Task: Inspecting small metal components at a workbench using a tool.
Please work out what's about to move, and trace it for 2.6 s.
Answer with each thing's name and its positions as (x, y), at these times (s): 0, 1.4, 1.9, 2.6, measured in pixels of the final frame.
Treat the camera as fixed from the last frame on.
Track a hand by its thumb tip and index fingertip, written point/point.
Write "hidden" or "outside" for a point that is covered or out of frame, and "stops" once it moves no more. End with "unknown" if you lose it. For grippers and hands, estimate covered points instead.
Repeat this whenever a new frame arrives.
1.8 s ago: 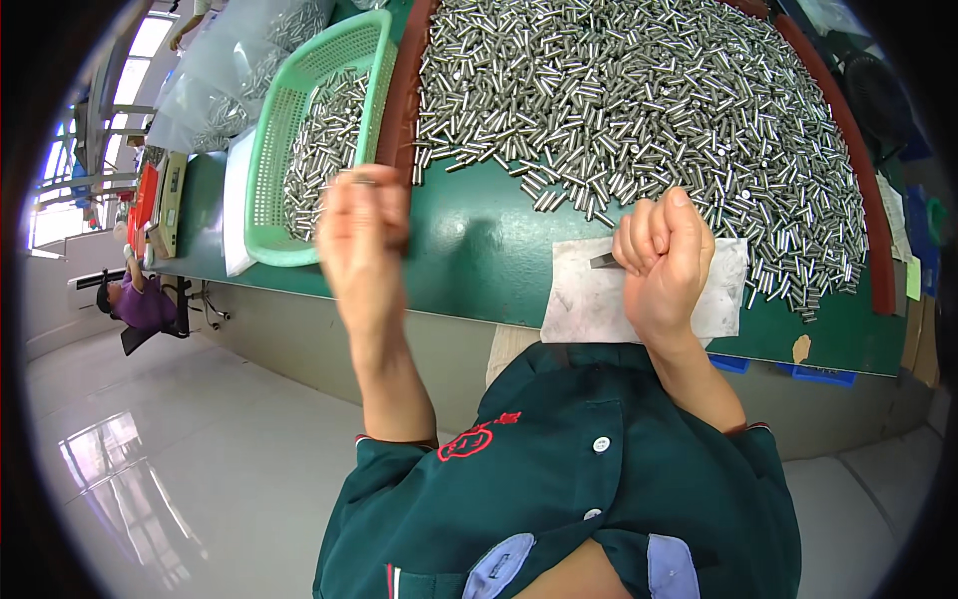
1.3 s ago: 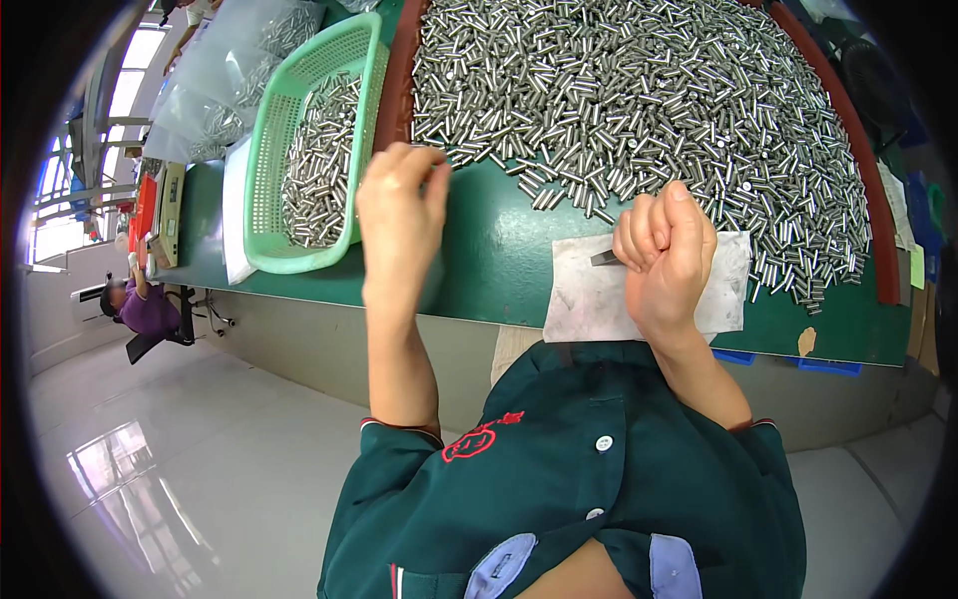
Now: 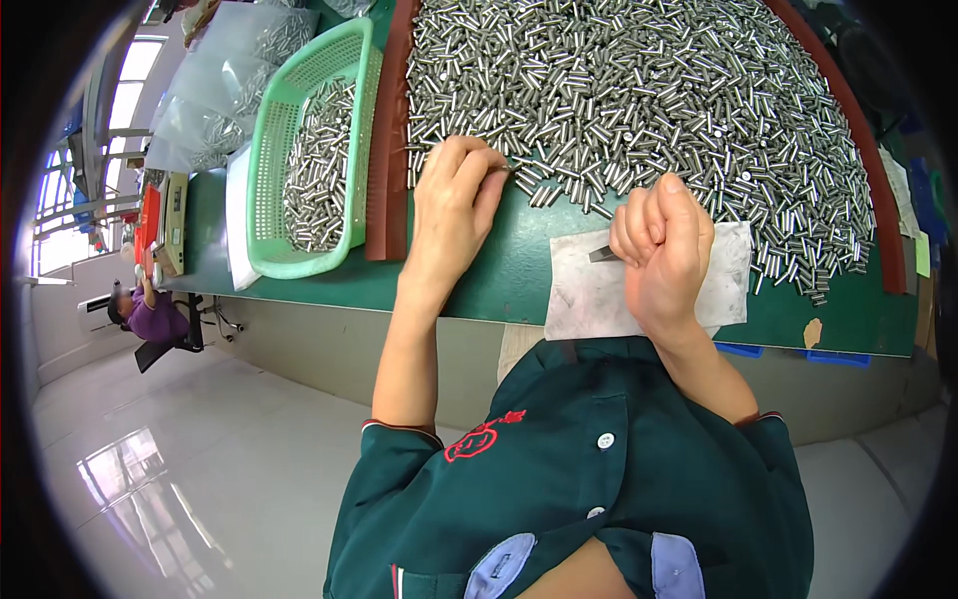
left hand: (494, 177)/(494, 165) (487, 192)/(521, 184) (506, 179)/(501, 172) (483, 185)/(491, 174)

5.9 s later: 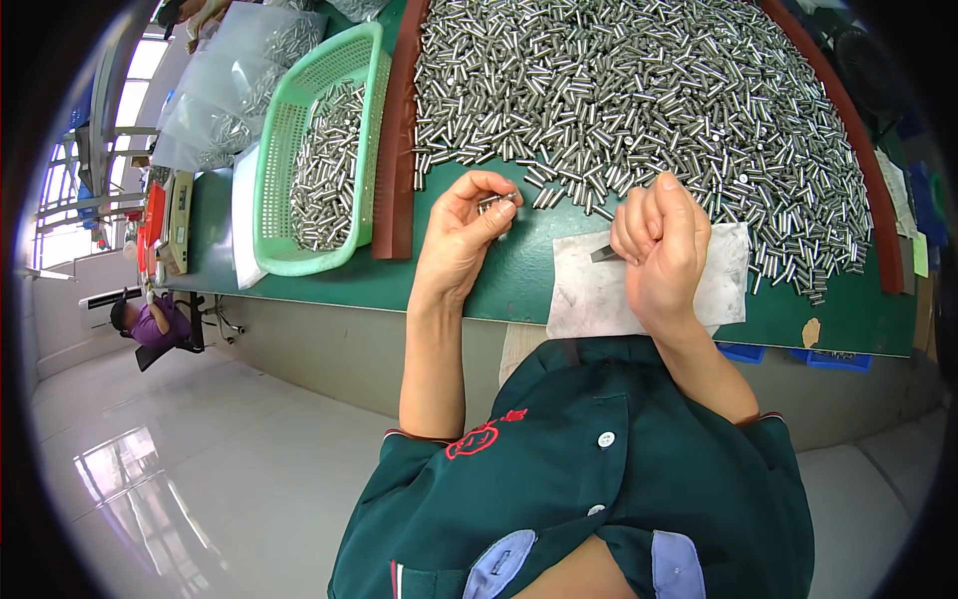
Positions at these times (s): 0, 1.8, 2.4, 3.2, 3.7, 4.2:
small steel pin: hidden (516, 189) (525, 192) (578, 254) stops
left hand: (510, 207)/(506, 191) (512, 195)/(516, 183) (519, 200)/(523, 189) (564, 262)/(557, 258) stops

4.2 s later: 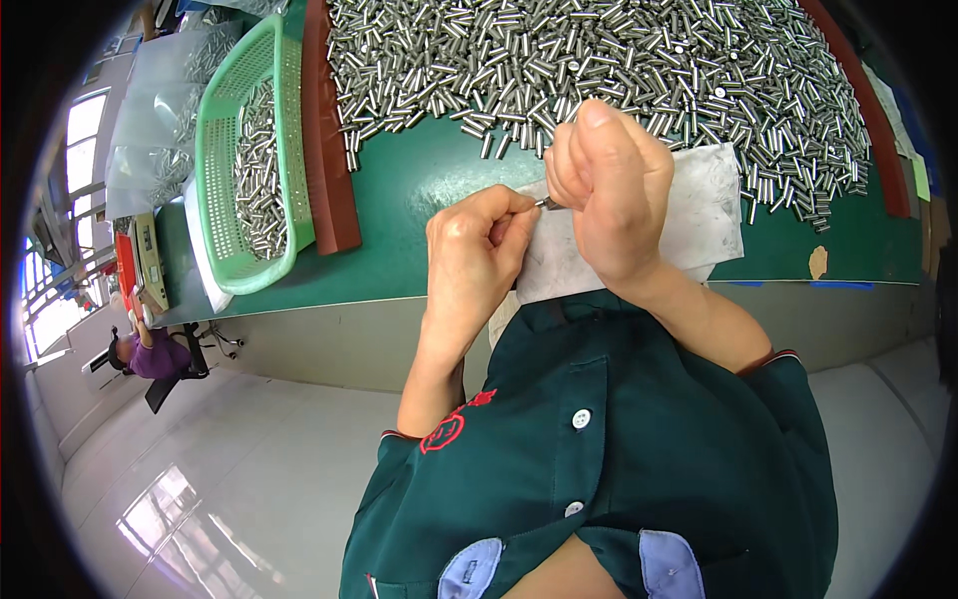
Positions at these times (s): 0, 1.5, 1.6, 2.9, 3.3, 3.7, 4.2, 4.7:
flat metal blade tool: (554, 202) (549, 203) (550, 203) (549, 201) (551, 202) (552, 199) (555, 201) (585, 196)
small steel pin: (539, 202) (468, 179) (465, 181) (440, 157) hidden hidden hidden hidden
small steel pin: hidden (480, 144) (480, 144) (480, 144) (481, 148) (463, 149) (522, 194) (553, 210)
left hand: (525, 214)/(518, 215) (449, 169)/(483, 162) (444, 168)/(478, 168) (418, 141)/(447, 148) (469, 153)/(477, 135) (457, 155)/(462, 157) (513, 199)/(504, 201) (538, 221)/(528, 221)
right hand: (589, 108)/(596, 181) (584, 106)/(585, 171) (584, 105)/(587, 171) (595, 97)/(597, 165) (597, 97)/(599, 166) (593, 97)/(596, 161) (596, 100)/(604, 164) (659, 87)/(660, 154)

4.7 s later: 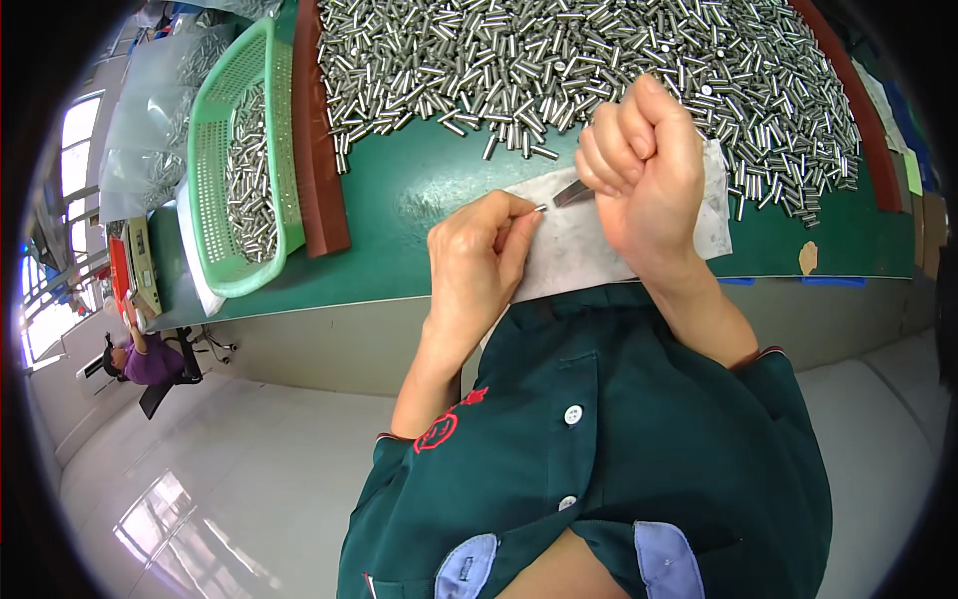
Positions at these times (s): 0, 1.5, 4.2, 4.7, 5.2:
small steel pin: (540, 208) (489, 190) (431, 160) hidden hidden
left hand: (526, 220)/(516, 220) (477, 196)/(485, 188) (412, 156)/(441, 142) (232, 176)/(216, 167) (454, 146)/(453, 130)
right hand: (645, 83)/(647, 150) (605, 97)/(605, 169) unknown

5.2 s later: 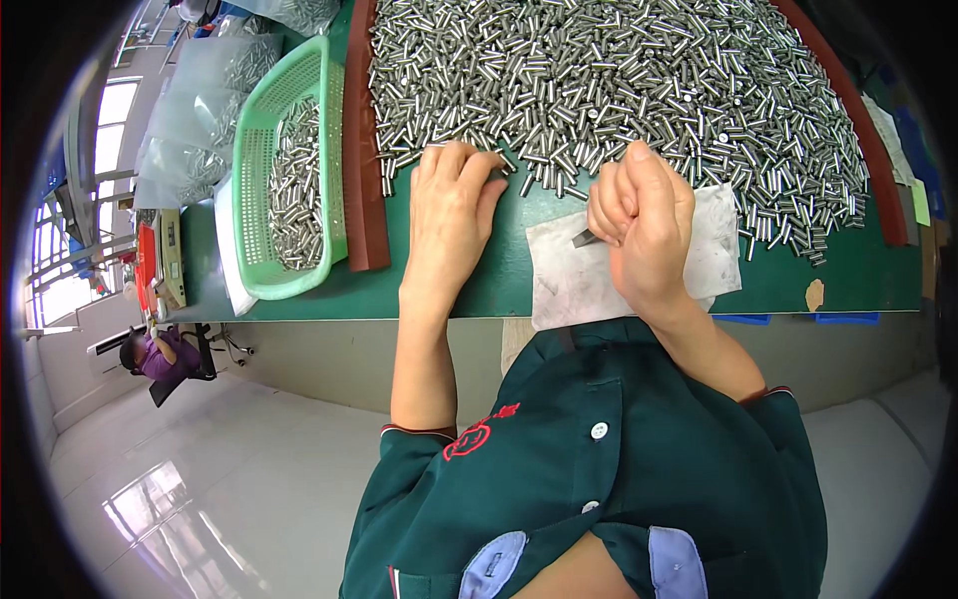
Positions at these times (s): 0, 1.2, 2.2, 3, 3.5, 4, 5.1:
left hand: (494, 182)/(494, 167) (524, 219)/(528, 202) (497, 210)/(510, 194) (464, 197)/(503, 193) (454, 175)/(471, 189) (495, 165)/(487, 162) (478, 173)/(488, 168)

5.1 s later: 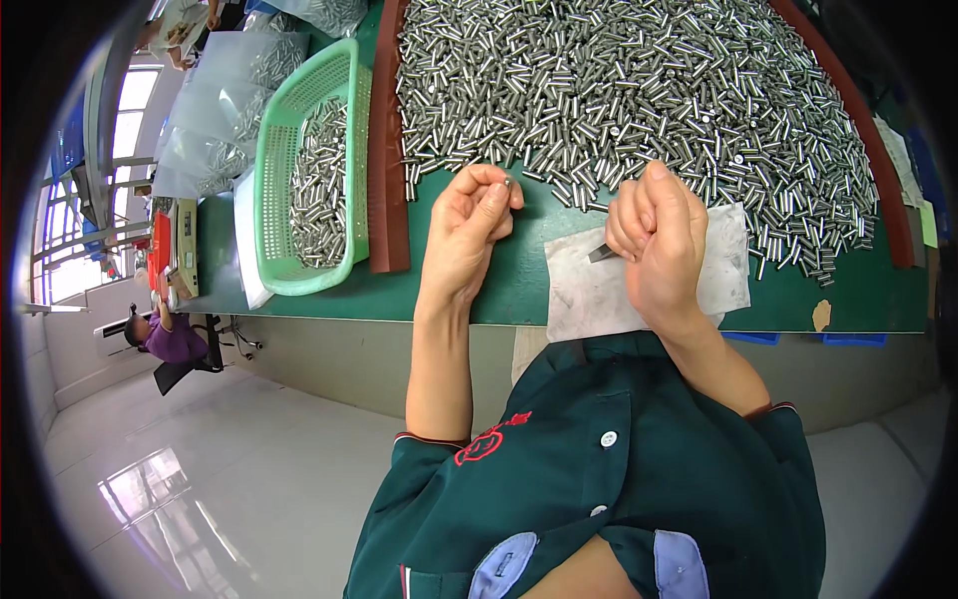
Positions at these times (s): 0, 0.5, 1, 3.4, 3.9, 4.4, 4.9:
small steel pin: hidden hidden hidden hidden hidden (553, 187) (525, 219)
left hand: (501, 186)/(510, 181) (494, 185)/(518, 185) (526, 179)/(503, 190) (504, 192)/(518, 198) (487, 178)/(516, 201) (544, 193)/(544, 185) (514, 199)/(524, 209)

